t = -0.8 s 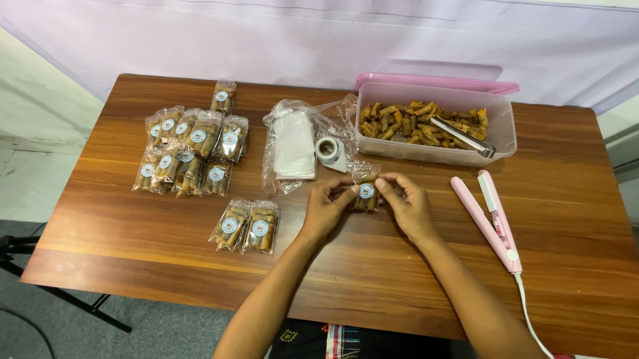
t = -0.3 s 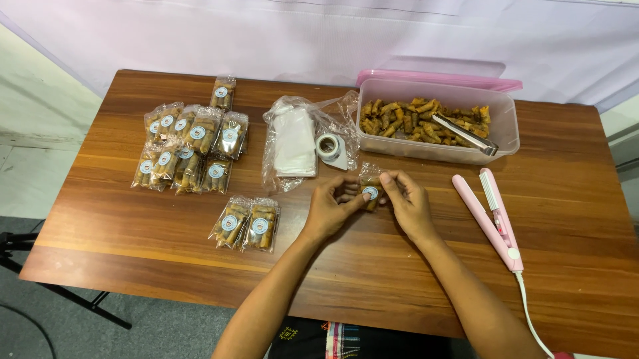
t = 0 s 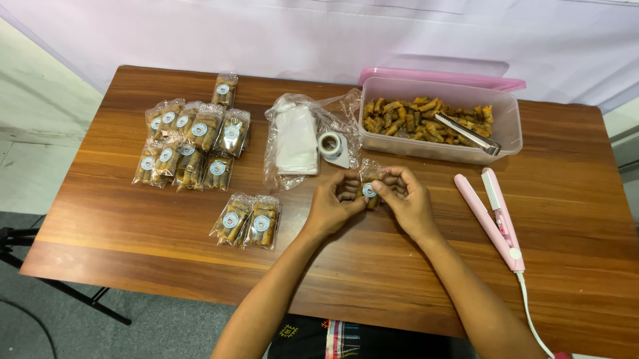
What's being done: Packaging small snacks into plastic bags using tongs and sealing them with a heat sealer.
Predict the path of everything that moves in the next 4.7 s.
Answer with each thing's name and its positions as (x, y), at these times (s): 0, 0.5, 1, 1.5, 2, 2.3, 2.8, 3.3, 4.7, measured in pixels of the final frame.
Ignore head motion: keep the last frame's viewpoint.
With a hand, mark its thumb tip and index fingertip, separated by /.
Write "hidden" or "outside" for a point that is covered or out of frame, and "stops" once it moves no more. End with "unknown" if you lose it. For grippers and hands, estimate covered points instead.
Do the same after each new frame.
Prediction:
clear snack packet with round blue label: (370, 185) (369, 179) (309, 206) (289, 217) (292, 214) (294, 224) stops
small empty clear plastic bag: hidden hidden hidden hidden hidden hidden hidden (323, 151) (394, 172)
left hand: (372, 200)/(362, 176) (366, 191)/(353, 172) (317, 224)/(301, 210) (294, 236)/(286, 222) (292, 226)/(288, 218) (288, 173)/(290, 162) (298, 154)/(299, 157) (298, 148)/(305, 142) (391, 168)/(392, 162)
right hand: (376, 184)/(383, 170) (375, 183)/(387, 176) (316, 212)/(323, 198) (295, 228)/(295, 216) (304, 214)/(302, 212) (317, 161)/(317, 158) (310, 153)/(307, 153) (342, 140)/(343, 139) (398, 184)/(395, 175)

